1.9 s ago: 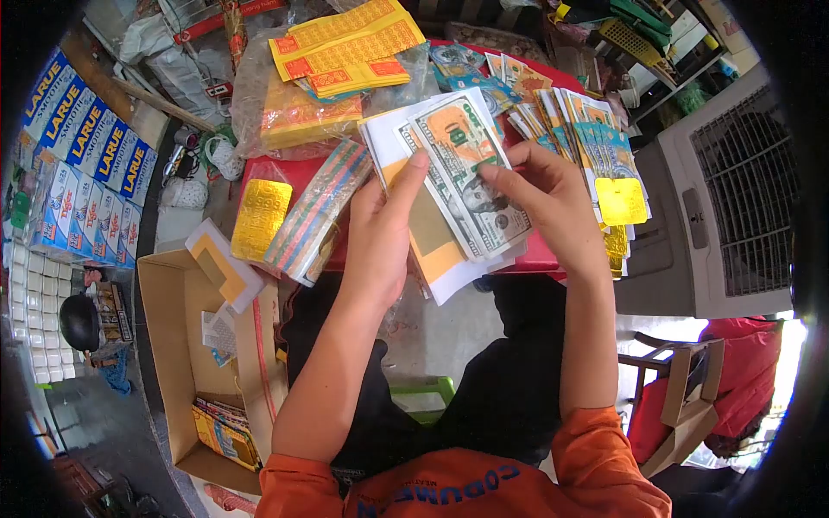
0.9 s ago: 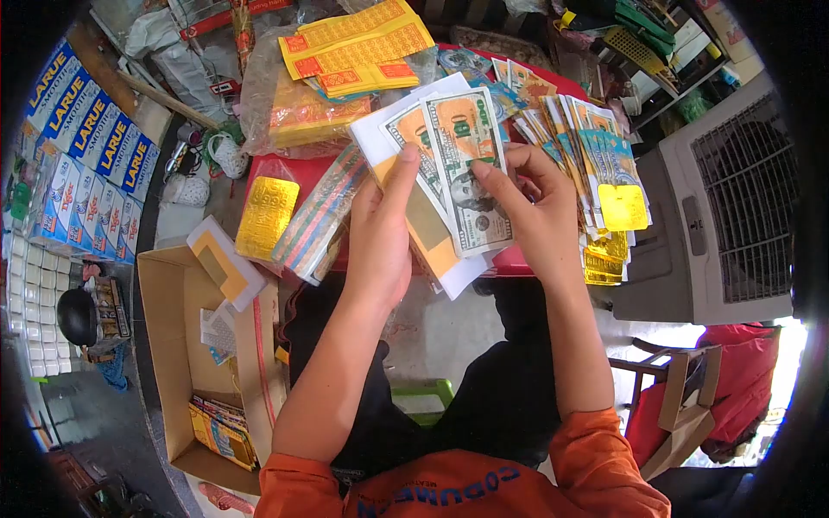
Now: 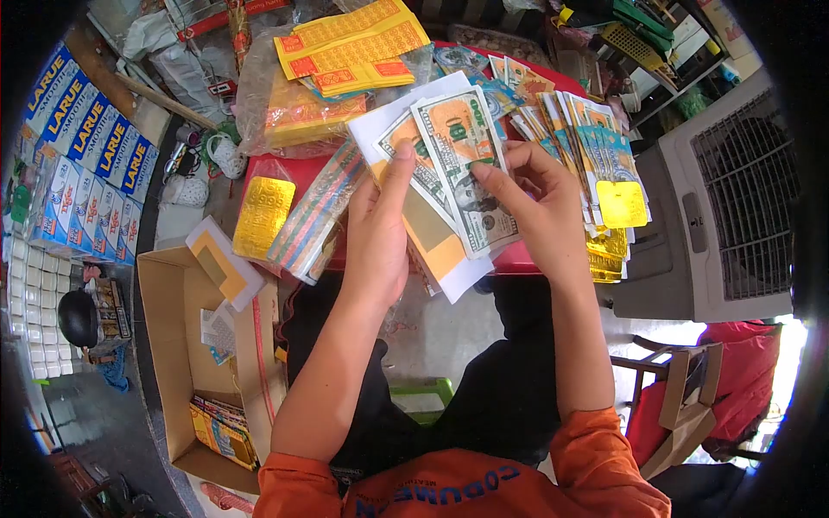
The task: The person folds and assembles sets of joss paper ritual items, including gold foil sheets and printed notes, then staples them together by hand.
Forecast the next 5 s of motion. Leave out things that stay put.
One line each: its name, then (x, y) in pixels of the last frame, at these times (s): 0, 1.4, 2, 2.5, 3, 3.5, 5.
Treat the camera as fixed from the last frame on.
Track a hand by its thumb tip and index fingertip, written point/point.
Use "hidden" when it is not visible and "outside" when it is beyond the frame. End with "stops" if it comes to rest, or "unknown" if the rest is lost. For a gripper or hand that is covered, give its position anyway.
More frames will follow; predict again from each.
joss paper bundle with imitation dollar notes: (435, 185) (437, 182) (481, 184) (439, 159) (421, 161) (405, 158) (447, 189)
left hand: (405, 147)/(421, 141) (446, 171)/(435, 151) (481, 199)/(471, 171) (437, 161)/(429, 143) (418, 153)/(403, 135) (387, 154)/(377, 131) (433, 171)/(426, 150)
right hand: (481, 174)/(494, 180) (481, 168)/(494, 130) (516, 166)/(507, 139) (482, 205)/(475, 182) (470, 219)/(464, 186) (463, 220)/(448, 190) (606, 140)/(587, 131)

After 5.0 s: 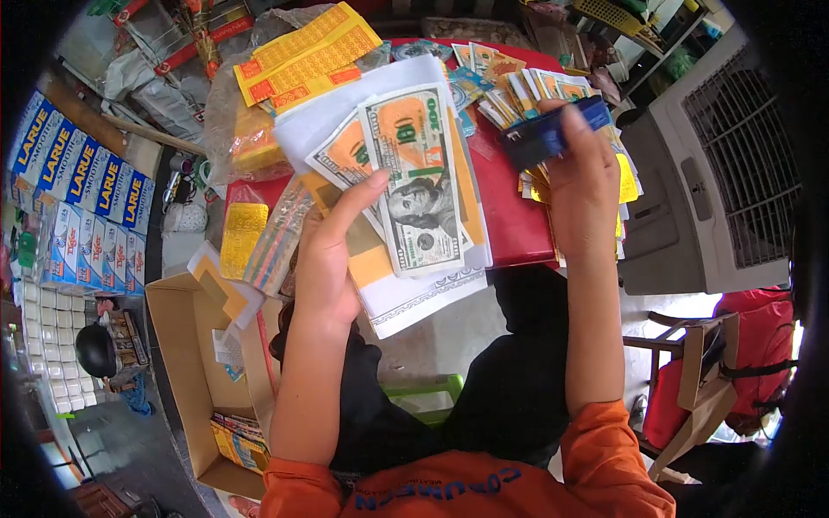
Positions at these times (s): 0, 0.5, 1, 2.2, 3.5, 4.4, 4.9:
joss paper bundle with imitation dollar notes: (395, 194) (435, 213) (469, 241) (478, 219) (472, 218) (480, 235) (497, 255)
blue stapler: (554, 131) (579, 170) (569, 188) (590, 178) (585, 163) (554, 176) (570, 203)
left hand: (374, 179)/(372, 157) (430, 203)/(432, 190) (466, 246)/(464, 228) (470, 221)/(460, 196) (451, 220)/(442, 199) (461, 239)/(462, 198) (480, 256)/(481, 216)
right hand: (562, 113)/(544, 106) (508, 164)/(562, 74) (521, 221)/(535, 192) (624, 126)/(563, 126) (604, 98)/(552, 119) (527, 121)/(525, 141) (584, 148)/(543, 180)

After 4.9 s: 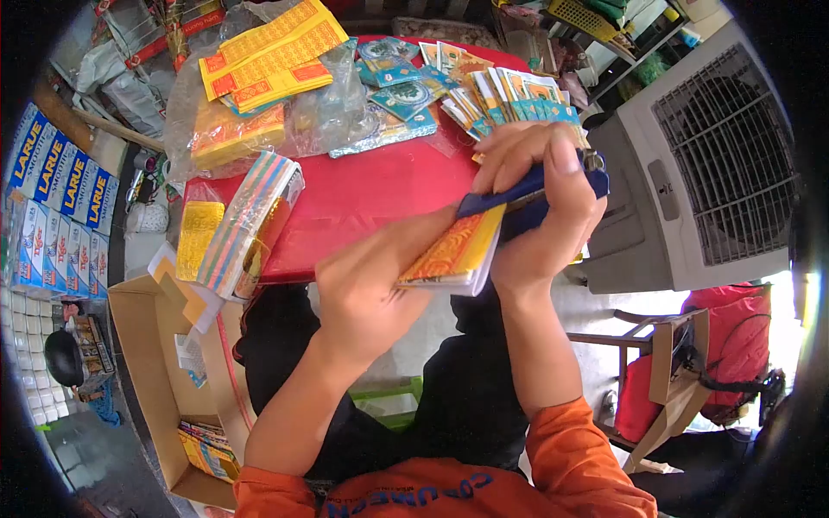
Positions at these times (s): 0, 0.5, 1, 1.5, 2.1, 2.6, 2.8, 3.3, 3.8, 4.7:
joss paper bundle with imitation dollar notes: (456, 253) (459, 257) (448, 240) (447, 244) (450, 250) (473, 267) (452, 291) (485, 252) (472, 230) (387, 214)
blue stapler: (534, 197) (530, 197) (526, 171) (527, 184) (528, 192) (548, 200) (553, 224) (591, 189) (580, 174) (400, 181)
left hand: (438, 254)/(439, 213) (428, 269)/(449, 219) (434, 247)/(432, 208) (437, 250)/(407, 202) (459, 262)/(418, 206) (436, 297)/(403, 182) (387, 250)/(394, 169) (469, 302)/(450, 213) (448, 256)/(447, 227) (366, 188)/(341, 193)
right hand: (550, 139)/(505, 174) (557, 146)/(509, 187) (515, 119)/(485, 173) (519, 134)/(490, 176) (507, 143)/(489, 201) (567, 147)/(514, 197) (571, 175)/(520, 223) (619, 147)/(577, 189) (662, 151)/(570, 142) (402, 194)/(414, 160)

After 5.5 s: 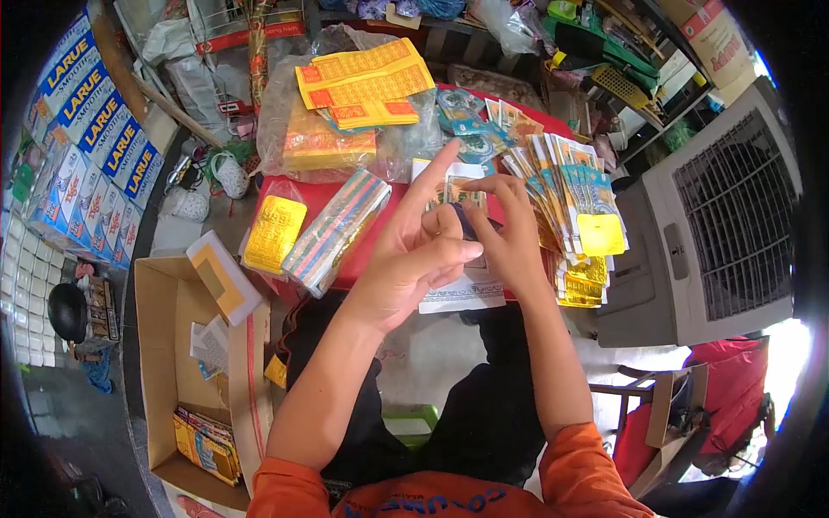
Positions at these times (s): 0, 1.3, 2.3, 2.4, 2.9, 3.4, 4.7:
left hand: (470, 253)/(453, 156) (342, 173)/(438, 137) (323, 176)/(430, 140) (326, 175)/(430, 139) unknown
right hand: (468, 206)/(474, 188) (481, 214)/(494, 213) (505, 205)/(534, 141) (508, 206)/(533, 142) (540, 186)/(535, 139) (593, 177)/(538, 140) (482, 211)/(500, 196)

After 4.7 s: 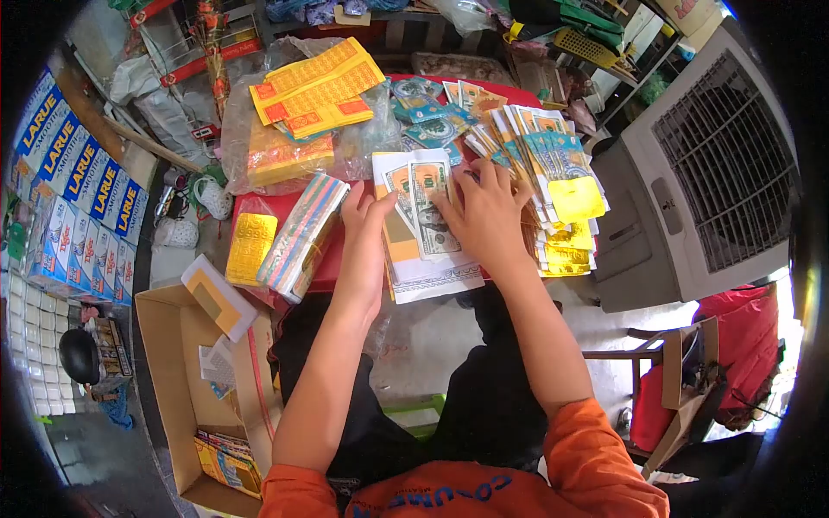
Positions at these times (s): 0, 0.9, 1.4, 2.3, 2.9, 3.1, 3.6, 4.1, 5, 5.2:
joss paper bundle with imitation dollar notes: (422, 223) (439, 224) (436, 202) (449, 180) (449, 184) (446, 183) (438, 185) (430, 183) (410, 176) (408, 177)
left hand: (389, 195)/(368, 184) (420, 203)/(407, 183) (397, 188)/(386, 161) (429, 196)/(419, 169) (435, 197)/(421, 175) (432, 197)/(419, 174) (427, 198)/(412, 174) (423, 197)/(411, 173) (404, 195)/(392, 172) (402, 196)/(388, 172)
right hand: (444, 194)/(462, 176) (441, 195)/(464, 174) (464, 169)/(458, 158) (474, 178)/(466, 164) (472, 189)/(465, 172) (467, 193)/(461, 175) (462, 191)/(454, 174) (457, 191)/(450, 177) (440, 185)/(431, 170) (435, 184)/(428, 169)

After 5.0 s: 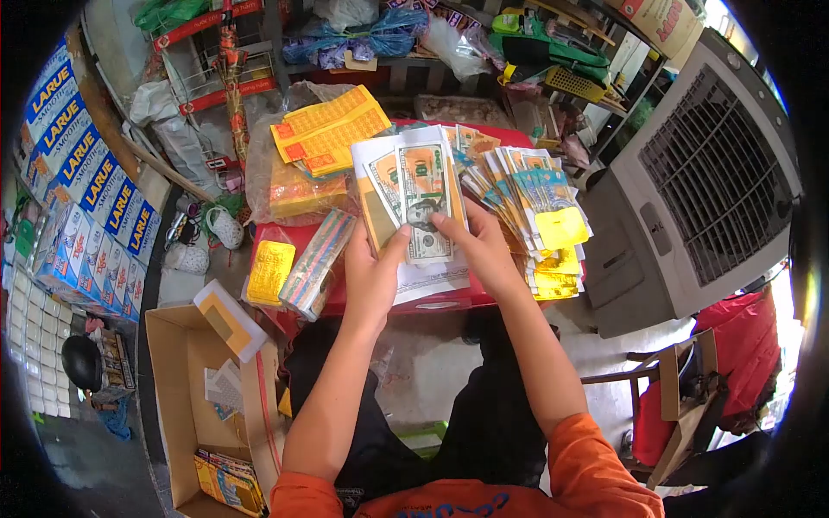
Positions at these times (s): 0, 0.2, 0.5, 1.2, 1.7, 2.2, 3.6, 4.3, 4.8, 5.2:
joss paper bundle with imitation dollar notes: (412, 211) (410, 211) (431, 198) (430, 200) (405, 228) (458, 186) (413, 218) (413, 218) (414, 218) (392, 225)
left hand: (407, 227)/(397, 209) (405, 228)/(394, 208) (417, 234)/(410, 216) (405, 224)/(407, 210) (395, 226)/(394, 217) (421, 239)/(422, 228) (398, 232)/(387, 211) (395, 233)/(386, 218) (385, 230)/(388, 216) (419, 249)/(386, 221)
right hand: (437, 219)/(430, 206) (433, 219)/(427, 206) (452, 208)/(447, 201) (459, 225)/(453, 206) (453, 254)/(443, 234) (480, 208)/(478, 195) (460, 220)/(458, 210) (458, 230)/(462, 214) (450, 240)/(456, 212) (445, 233)/(450, 212)

